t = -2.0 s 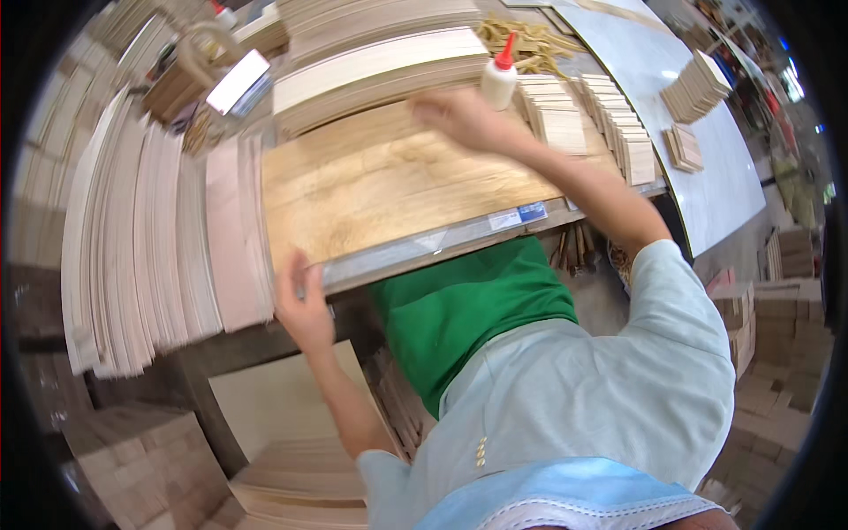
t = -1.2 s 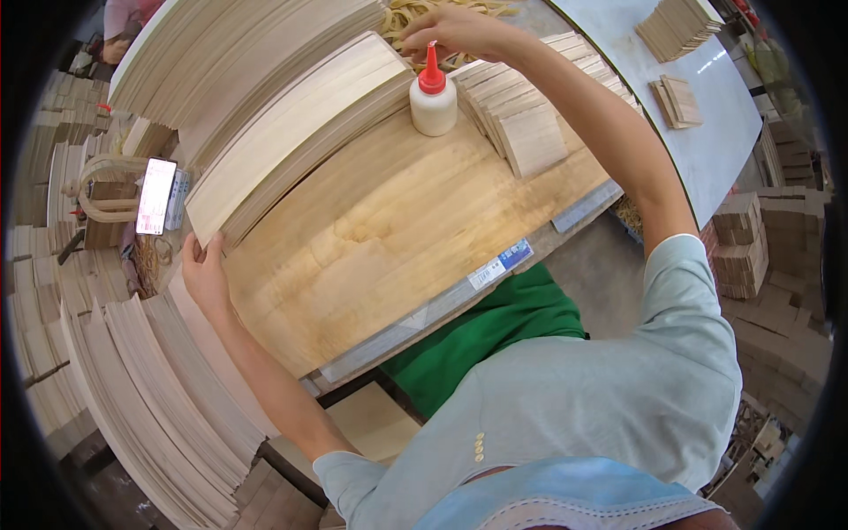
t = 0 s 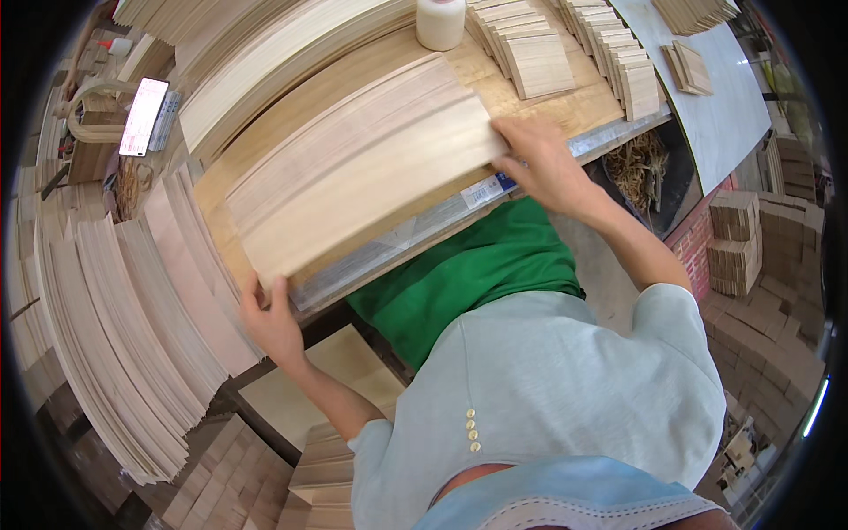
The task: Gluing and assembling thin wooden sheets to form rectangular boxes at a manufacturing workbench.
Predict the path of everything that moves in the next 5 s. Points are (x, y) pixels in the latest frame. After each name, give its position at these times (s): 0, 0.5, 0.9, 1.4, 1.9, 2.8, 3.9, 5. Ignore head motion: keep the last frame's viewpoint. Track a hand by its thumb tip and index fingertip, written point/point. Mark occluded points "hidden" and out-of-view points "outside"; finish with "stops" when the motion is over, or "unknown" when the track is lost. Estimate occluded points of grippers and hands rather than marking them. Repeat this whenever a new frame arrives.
white glue bottle with red nozzle: (440, 21) (440, 21) (440, 21) (440, 21) (440, 21) (440, 21) (477, 3) outside
short fanned row of small wooden sheets: (523, 48) (523, 48) (523, 48) (523, 48) (523, 48) (548, 48) (561, 46) (561, 46)
left hand: (276, 276)/(251, 270) (298, 300)/(269, 288) (306, 285)/(252, 243) (306, 282)/(251, 242) (481, 143)/(429, 92) (554, 89)/(507, 36) (357, 312)/(334, 290) (364, 195)/(352, 167)
right hand: (496, 160)/(491, 121) (515, 184)/(497, 147) (499, 174)/(489, 133) (495, 172)/(480, 130) (527, 58)/(522, 21) (469, 12)/(468, 13) (476, 9)/outside (594, 142)/(579, 134)

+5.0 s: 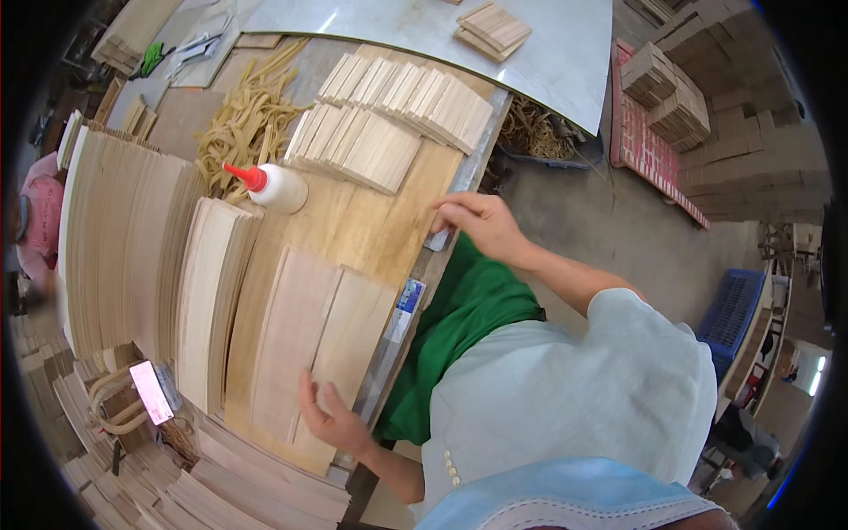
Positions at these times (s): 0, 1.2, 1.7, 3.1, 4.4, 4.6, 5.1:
large gray marble-patterned panel: (490, 40) outside (484, 6) (449, 24) (445, 41) (441, 41) (447, 12)
left hand: (326, 385)/(305, 372) (328, 41)/(301, 41) (322, 39)/(308, 33) (311, 42)/(294, 50) (305, 37)/(271, 43) (306, 35)/(272, 39) (364, 21)/(346, 6)
right hand: (446, 213)/(432, 213) (587, 100)/(582, 92) (590, 99)/(585, 91) (595, 94)/(589, 89) outside outside outside

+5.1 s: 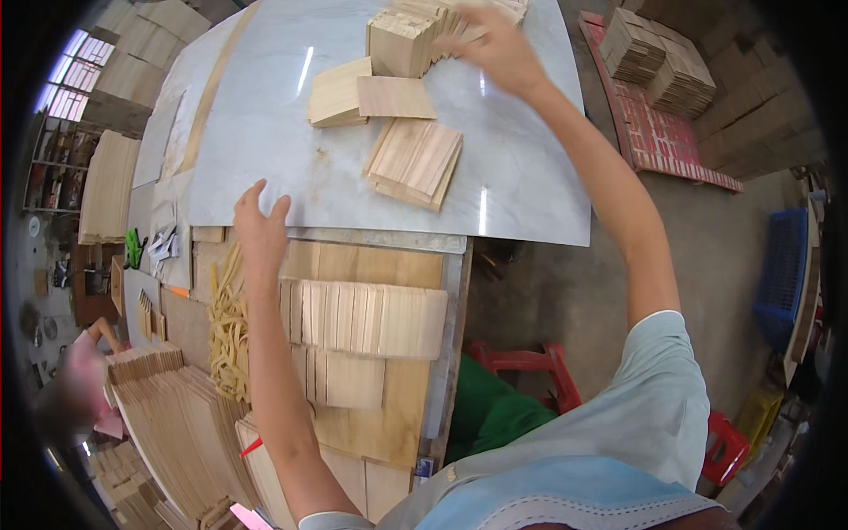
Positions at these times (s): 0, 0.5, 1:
single small wooden square: (395, 97) (409, 56) (410, 55)
left hand: (283, 198)/(259, 181) (288, 292)/(258, 264) (332, 400)/(301, 373)
right hand: (449, 44)/(462, 13) (407, 42)/(412, 38) (408, 21)/(404, 9)

